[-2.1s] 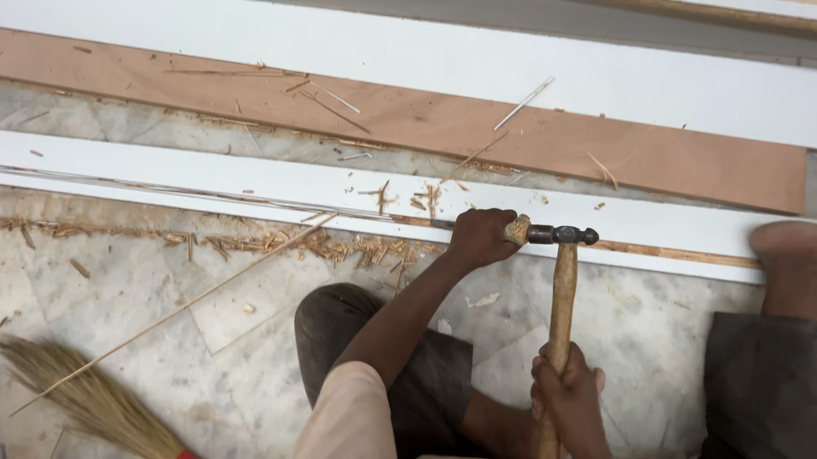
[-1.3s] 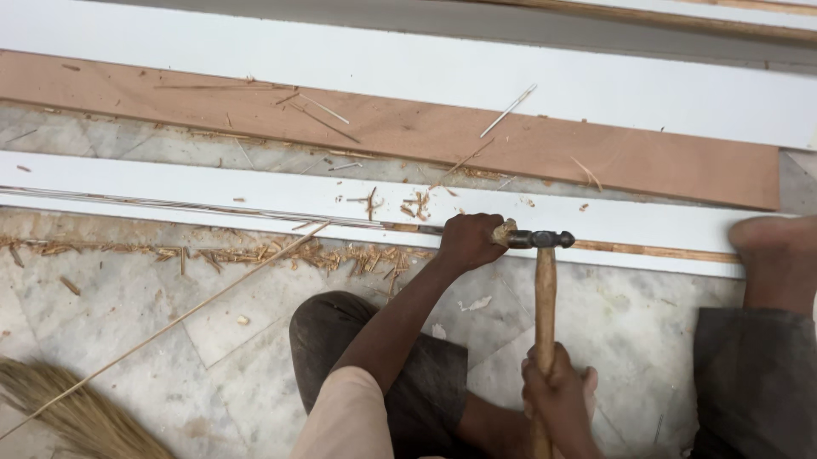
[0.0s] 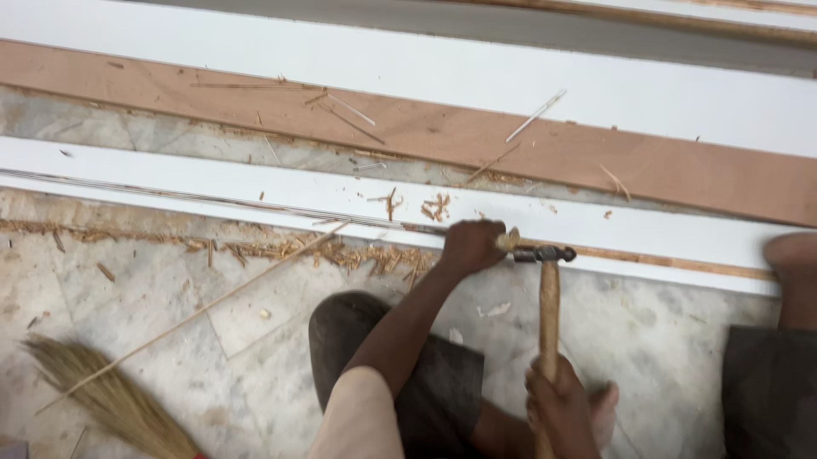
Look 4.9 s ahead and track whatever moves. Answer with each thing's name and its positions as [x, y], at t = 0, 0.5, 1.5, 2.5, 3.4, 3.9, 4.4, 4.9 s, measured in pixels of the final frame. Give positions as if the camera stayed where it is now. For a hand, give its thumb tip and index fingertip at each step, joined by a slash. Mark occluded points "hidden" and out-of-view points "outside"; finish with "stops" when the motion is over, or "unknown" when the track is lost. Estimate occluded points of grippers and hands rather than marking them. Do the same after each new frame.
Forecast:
ball-peen hammer with wooden handle: [549, 329] [719, 324] [578, 310] [568, 323] [553, 308] [560, 303] [548, 300] [621, 311]
green chisel with wooden handle: [470, 236] [469, 233] [456, 231] [434, 210] [457, 233] [450, 224] [439, 221] [446, 223]
left hand: [508, 252]/[501, 235] [509, 245]/[503, 225] [495, 242]/[491, 221] [472, 205]/[466, 190] [498, 236]/[493, 216] [484, 240]/[481, 214] [475, 241]/[472, 212] [487, 233]/[479, 206]
right hand: [532, 375]/[533, 371] [654, 370]/[660, 363] [553, 354]/[556, 347] [549, 358]/[547, 356] [536, 358]/[538, 346] [544, 349]/[542, 337] [530, 339]/[532, 332] [590, 352]/[592, 346]

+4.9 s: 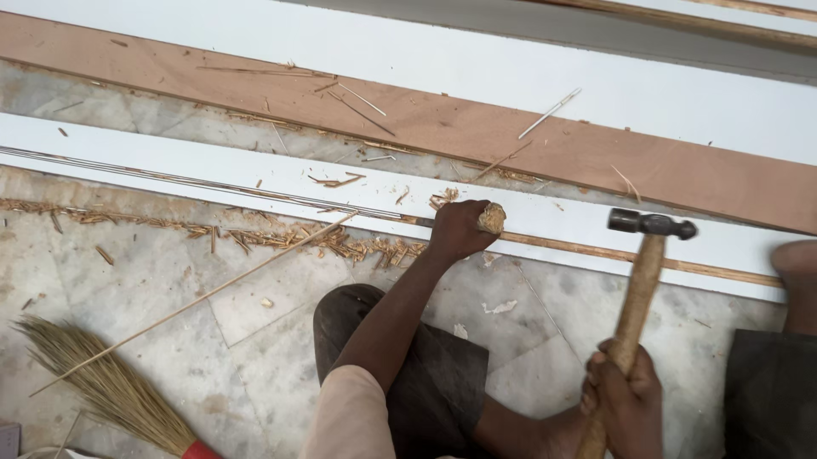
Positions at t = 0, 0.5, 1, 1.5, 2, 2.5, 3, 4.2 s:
ball-peen hammer with wooden handle: [631, 319] [539, 304] [562, 304] [523, 308] [536, 309] [574, 300] [602, 295] [554, 358]
green chisel with wooden handle: [456, 221] [453, 222] [453, 212] [448, 217] [449, 222] [448, 216] [426, 214] [387, 210]
left hand: [497, 233]/[490, 205] [496, 228]/[488, 203] [487, 230]/[485, 205] [491, 222]/[484, 204] [485, 222]/[479, 197] [486, 231]/[482, 204] [460, 226]/[459, 201] [416, 225]/[417, 207]
right hand: [597, 357]/[599, 352] [521, 349]/[523, 343] [542, 347]/[542, 341] [542, 339]/[544, 334] [514, 345]/[519, 334] [547, 346]/[553, 341] [564, 333]/[568, 329] [538, 375]/[544, 379]

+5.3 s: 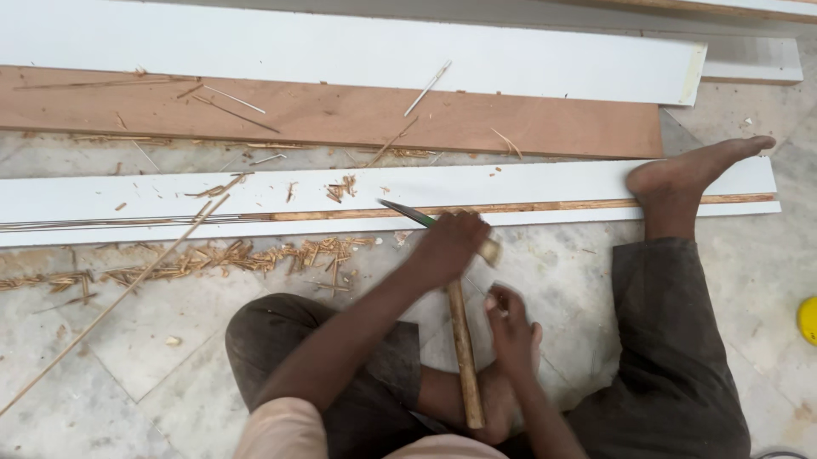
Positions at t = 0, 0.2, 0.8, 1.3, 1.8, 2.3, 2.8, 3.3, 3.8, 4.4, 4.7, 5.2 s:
green chisel with wooden handle: [440, 227] [477, 254] [531, 216] [573, 206] [525, 210] [519, 214] [567, 208] [526, 211] [546, 207] [547, 206] [524, 211] [541, 209]
left hand: [466, 252]/[483, 229] [498, 268]/[504, 253] [473, 292]/[480, 277] [475, 290]/[468, 287] [475, 291]/[467, 288] [476, 294]/[468, 292] [471, 290]/[464, 288] [468, 296]/[463, 291] [467, 291]/[461, 288] [537, 224]/[549, 193] [515, 215]/[530, 202] [530, 215]/[540, 210]
right hand: [490, 300]/[496, 286] [505, 274]/[511, 259] [558, 234]/[550, 208] [603, 210]/[589, 196] [559, 213]/[545, 205] [546, 216]/[536, 212] [587, 211]/[583, 203] [549, 213]/[545, 206] [554, 215]/[554, 208] [556, 209]/[556, 199] [542, 221]/[540, 211] [558, 219]/[558, 210]

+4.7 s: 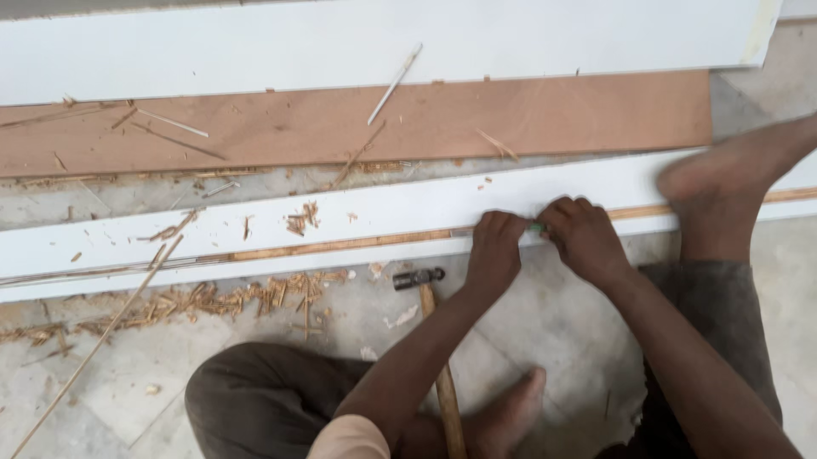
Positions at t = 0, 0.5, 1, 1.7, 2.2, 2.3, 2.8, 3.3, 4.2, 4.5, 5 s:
green chisel with wooden handle: [526, 227] [549, 222] [527, 226] [488, 227] [421, 233] [447, 230] [473, 228] [477, 228] [463, 227] [461, 226] [447, 230]
left hand: [513, 234]/[531, 219] [533, 232]/[546, 225] [509, 236]/[518, 224] [469, 242]/[476, 231] [403, 249]/[406, 241] [434, 241]/[434, 236] [457, 240]/[458, 235] [453, 240]/[455, 232] [441, 240]/[443, 229] [434, 239]/[435, 229] [428, 241]/[428, 231]
right hand: [550, 237]/[547, 225] [571, 232]/[572, 221] [545, 231]/[542, 222] [506, 234]/[507, 224] [437, 238]/[434, 230] [464, 238]/[462, 228] [491, 234]/[490, 225] [494, 234]/[495, 224] [485, 233]/[485, 222] [482, 230]/[484, 217] [465, 238]/[462, 226]

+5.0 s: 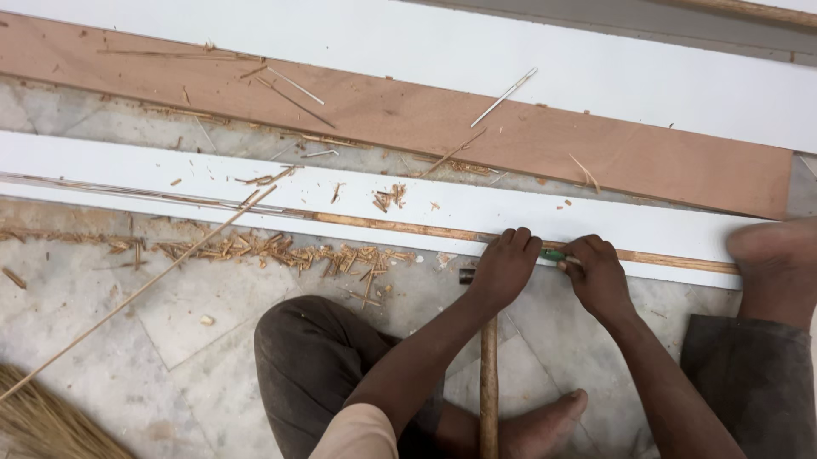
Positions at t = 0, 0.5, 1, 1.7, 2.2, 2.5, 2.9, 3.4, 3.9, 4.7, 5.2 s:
green chisel with wooden handle: [546, 252] [515, 243] [452, 227] [559, 255] [552, 254] [553, 254] [542, 249] [502, 247] [411, 224] [424, 231] [420, 230]
left hand: [525, 258]/[528, 249] [497, 249]/[502, 235] [434, 233]/[440, 222] [538, 262]/[541, 251] [524, 260]/[527, 250] [535, 258]/[537, 252] [521, 255]/[523, 246] [478, 257]/[480, 249] [399, 231]/[398, 225] [413, 230]/[415, 223] [410, 233]/[410, 229]
right hand: [561, 265]/[562, 253] [532, 252]/[532, 242] [479, 235]/[472, 224] [577, 266]/[578, 256] [578, 263]/[579, 255] [573, 262]/[573, 253] [555, 261]/[559, 251] [516, 256]/[518, 245] [421, 231]/[419, 221] [435, 240]/[434, 230] [426, 239]/[430, 231]

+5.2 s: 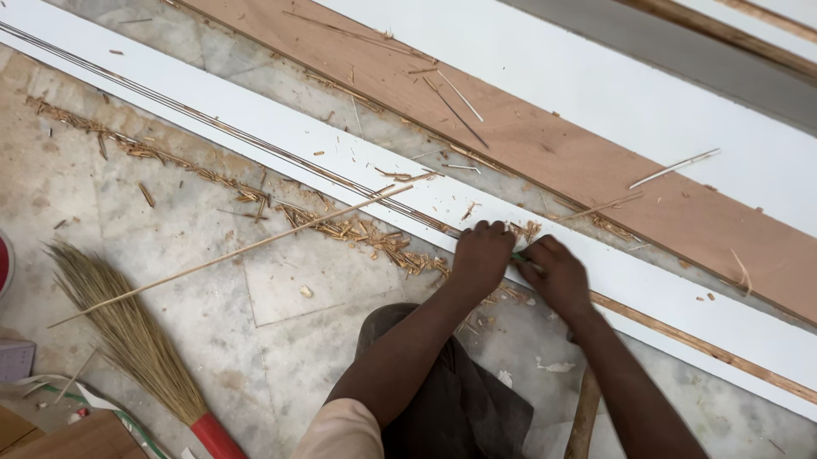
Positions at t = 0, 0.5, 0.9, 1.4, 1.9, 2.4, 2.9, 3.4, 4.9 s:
green chisel with wooden handle: [514, 254] [514, 256] [522, 262] [530, 263] [501, 255] [505, 257] [509, 260] [509, 261] [516, 258]
left hand: [503, 253]/[504, 250] [503, 255]/[505, 252] [511, 264]/[511, 259] [517, 264]/[519, 259] [491, 258]/[490, 253] [492, 254]/[493, 253] [494, 255]/[495, 253] [495, 257]/[496, 255] [501, 260]/[503, 256]
right hand: [518, 264]/[525, 257] [518, 265]/[528, 257] [526, 270]/[539, 263] [533, 272]/[544, 265] [501, 261]/[518, 261] [508, 266]/[524, 268] [509, 268]/[523, 268] [508, 268]/[525, 269] [515, 266]/[534, 263]

